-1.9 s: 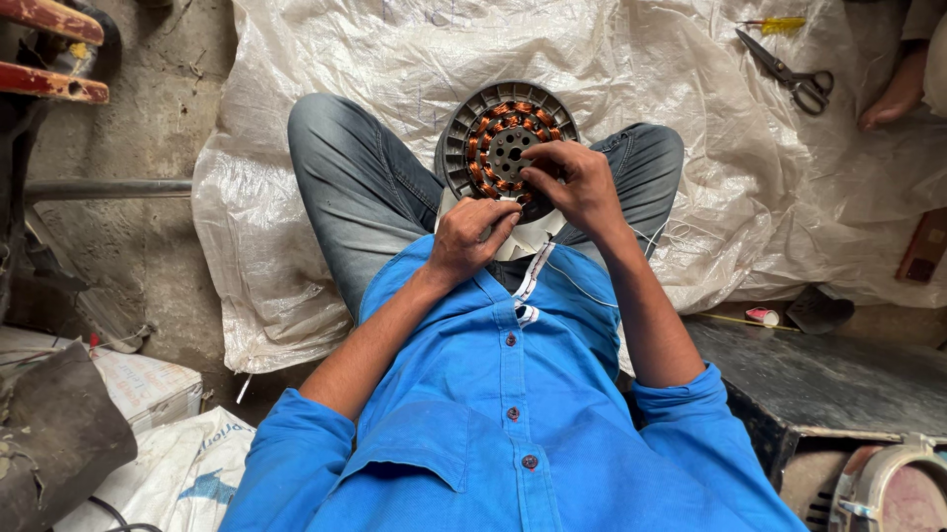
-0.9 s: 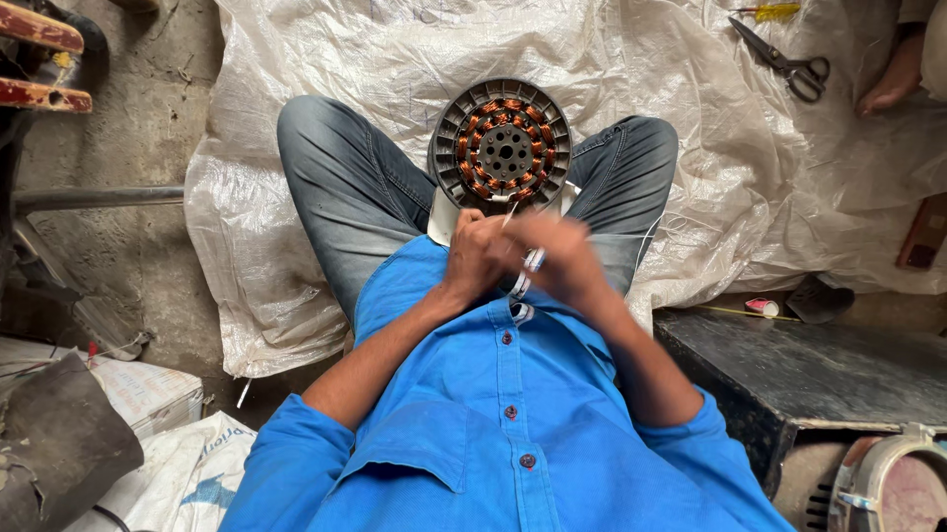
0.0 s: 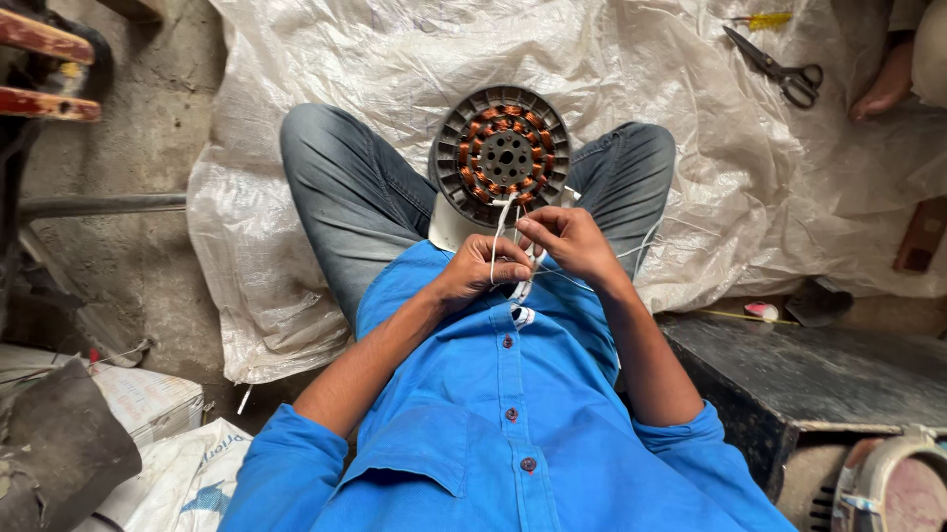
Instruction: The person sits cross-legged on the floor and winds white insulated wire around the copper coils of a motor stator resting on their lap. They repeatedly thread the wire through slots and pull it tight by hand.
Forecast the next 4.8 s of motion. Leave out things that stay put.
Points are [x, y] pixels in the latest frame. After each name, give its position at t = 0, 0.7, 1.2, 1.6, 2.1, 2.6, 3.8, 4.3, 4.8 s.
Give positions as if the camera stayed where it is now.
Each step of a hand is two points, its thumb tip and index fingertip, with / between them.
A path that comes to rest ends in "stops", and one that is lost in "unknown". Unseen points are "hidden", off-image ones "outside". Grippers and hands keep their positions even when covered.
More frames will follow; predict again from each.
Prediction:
long thin white wire: [500, 233] [493, 225] [487, 229] [489, 234] [552, 195] [537, 240] [549, 203] [527, 206] [554, 199]
left hand: [523, 271]/[527, 266] [500, 241]/[520, 239] [497, 241]/[514, 243] [490, 244]/[511, 252] [467, 232]/[497, 237] [487, 209]/[501, 203] [442, 208]/[464, 206] [434, 206]/[476, 209] [417, 202]/[454, 198]
right hand: [532, 224]/[525, 227] [615, 208]/[628, 191] [532, 234]/[542, 211] [526, 219]/[534, 209] [642, 189]/[651, 192] [609, 249]/[603, 245] [664, 208]/[658, 211] [576, 208]/[592, 195] [776, 243]/[757, 243]

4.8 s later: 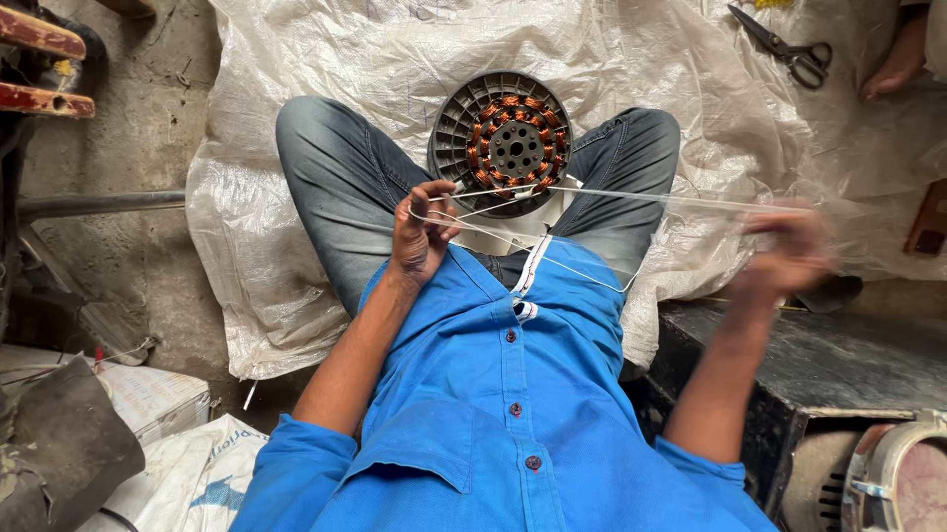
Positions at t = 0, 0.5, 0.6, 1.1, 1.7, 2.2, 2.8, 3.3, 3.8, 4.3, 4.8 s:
long thin white wire: [555, 189] [532, 195] [544, 190] [557, 186] [548, 195] [523, 193] [558, 188] [539, 193] [532, 195] [521, 197] [536, 189]
left hand: [415, 195]/[453, 190] [413, 201]/[458, 199] [408, 202]/[455, 199] [410, 198]/[454, 199] [413, 198]/[456, 199] [410, 192]/[455, 219] [425, 190]/[457, 172] [453, 215]/[483, 207] [441, 193]/[468, 187] [473, 186]/[505, 183] [428, 57]/[425, 11]
right hand: [782, 230]/[763, 231] [569, 205]/[581, 192] [596, 196]/[606, 195] [704, 181]/[736, 157] [669, 247]/[651, 232] [589, 208]/[611, 173] [746, 229]/[744, 229] [541, 211]/[557, 183] [589, 234]/[590, 228] [530, 216]/[528, 199] [539, 220]/[542, 212]

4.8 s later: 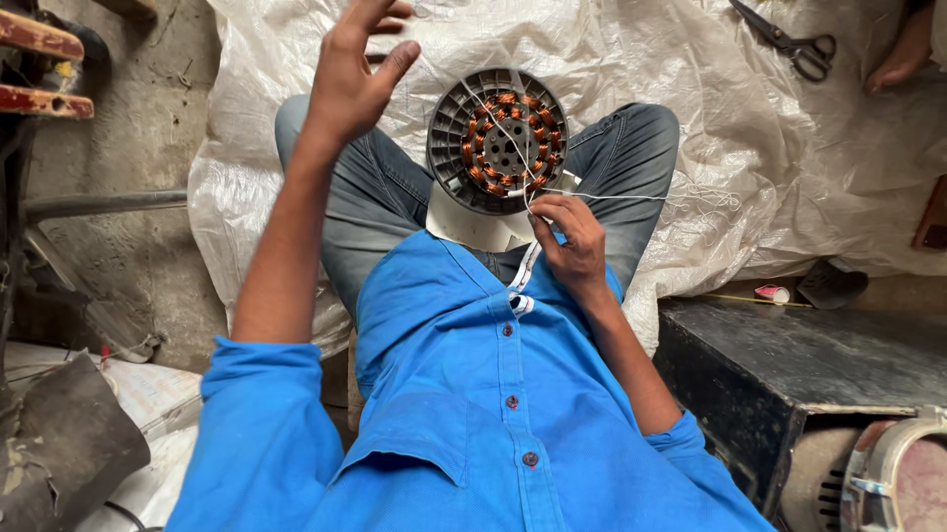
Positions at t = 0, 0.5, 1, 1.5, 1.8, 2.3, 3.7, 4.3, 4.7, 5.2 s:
long thin white wire: [530, 185] [518, 185] [506, 175] [499, 175] [499, 174] [502, 172] [523, 193] [523, 207] [514, 200] [513, 234]
left hand: [418, 54]/[414, 8] [500, 205]/[494, 181] [486, 200]/[485, 178] [487, 200]/[483, 181] [488, 213]/[491, 205] [502, 201]/[506, 183] stops
right hand: [533, 216]/[536, 208] [520, 225]/[521, 216] [499, 214]/[500, 204] [503, 172]/[503, 165] [505, 167]/[509, 159] [508, 168]/[511, 156] [513, 234]/[530, 235] [565, 241]/[588, 212] [517, 227]/[516, 218] [527, 230]/[538, 214]

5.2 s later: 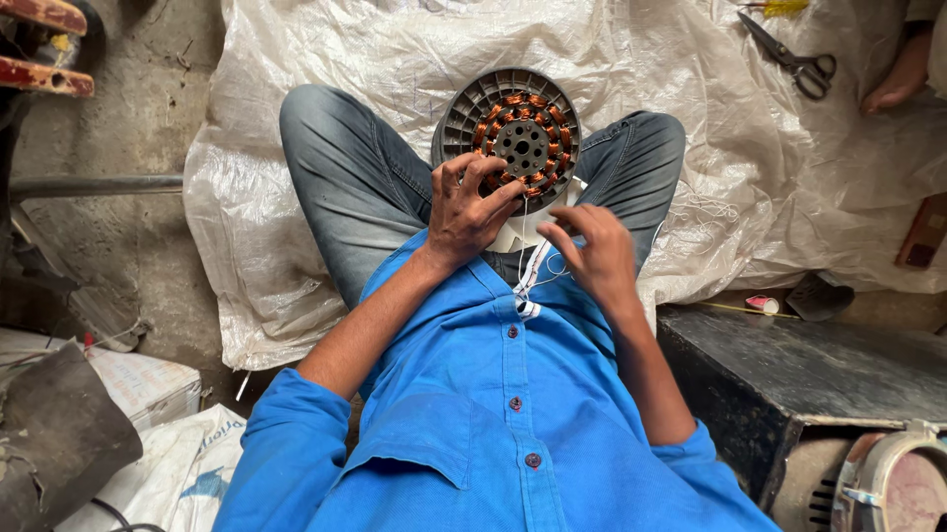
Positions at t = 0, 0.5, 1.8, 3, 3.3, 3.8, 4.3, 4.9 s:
long thin white wire: [524, 236] [526, 208] [517, 197] [513, 201] [514, 199] [510, 200] [519, 193] [560, 262]
left hand: [518, 204]/[523, 186] [514, 204]/[527, 192] [500, 193]/[513, 182] [510, 186]/[510, 172] [509, 192]/[514, 174] [509, 189]/[513, 174] [510, 225]/[524, 215] [516, 270]/[529, 261]
right hand: [539, 233]/[549, 217] [526, 222]/[527, 208] [522, 219]/[517, 209] [517, 221]/[514, 213] [517, 222]/[512, 214] [510, 224]/[507, 216] [551, 231]/[548, 223] [682, 187]/[686, 176]

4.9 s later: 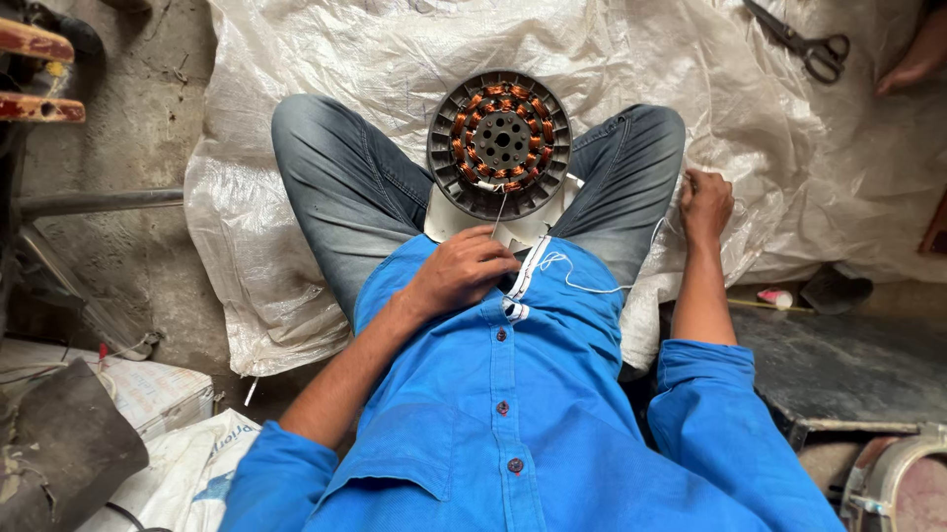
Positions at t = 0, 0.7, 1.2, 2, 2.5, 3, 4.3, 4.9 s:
long thin white wire: [555, 263] [561, 259] [551, 245] [569, 228] [581, 232] [593, 220] [575, 225] [563, 231]
left hand: [503, 276]/[516, 267] [506, 238]/[504, 208] [498, 249]/[496, 238] [555, 293]/[550, 285] [525, 259]/[531, 243] [500, 252]/[505, 239] [506, 219]/[502, 214] [488, 200]/[486, 198]
right hand: [682, 181]/[686, 170] [594, 197]/[591, 190] [545, 231]/[550, 222] [817, 212]/[801, 200] [694, 187]/[701, 172] [509, 251]/[493, 232] [532, 213]/[535, 206] [522, 173]/[522, 168]

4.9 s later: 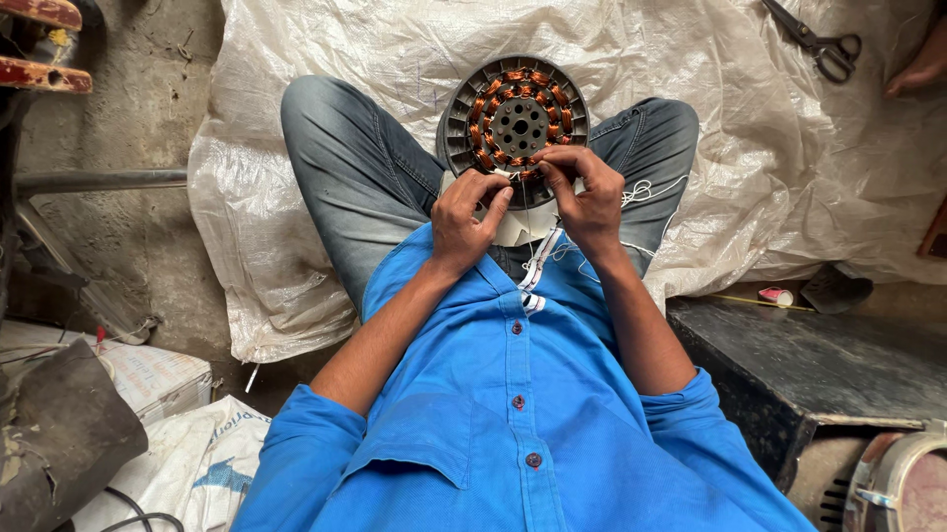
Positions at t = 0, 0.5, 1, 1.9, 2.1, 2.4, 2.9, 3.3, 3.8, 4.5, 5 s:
long thin white wire: [584, 222] [581, 220] [582, 230] [586, 220] [587, 237] [588, 235] [560, 230] [549, 238] [562, 221] [544, 190] [570, 181]
left hand: [509, 188]/[506, 187] [508, 189]/[505, 186] [508, 188]/[505, 184] [542, 241]/[539, 231] [555, 259]/[556, 251] [533, 253]/[532, 251] [530, 248]/[537, 237] [464, 164]/[503, 170] [476, 164]/[504, 169] [466, 174]/[499, 176] [467, 226]/[485, 251]
right hand: [545, 162]/[546, 156] [541, 160]/[543, 156] [526, 156]/[529, 144] [499, 274]/[502, 249] [467, 363]/[444, 334] [558, 360]/[554, 320] [536, 194]/[534, 194] [548, 209]/[543, 202] [623, 212]/[615, 212] [575, 199]/[591, 181] [754, 178]/[757, 180]

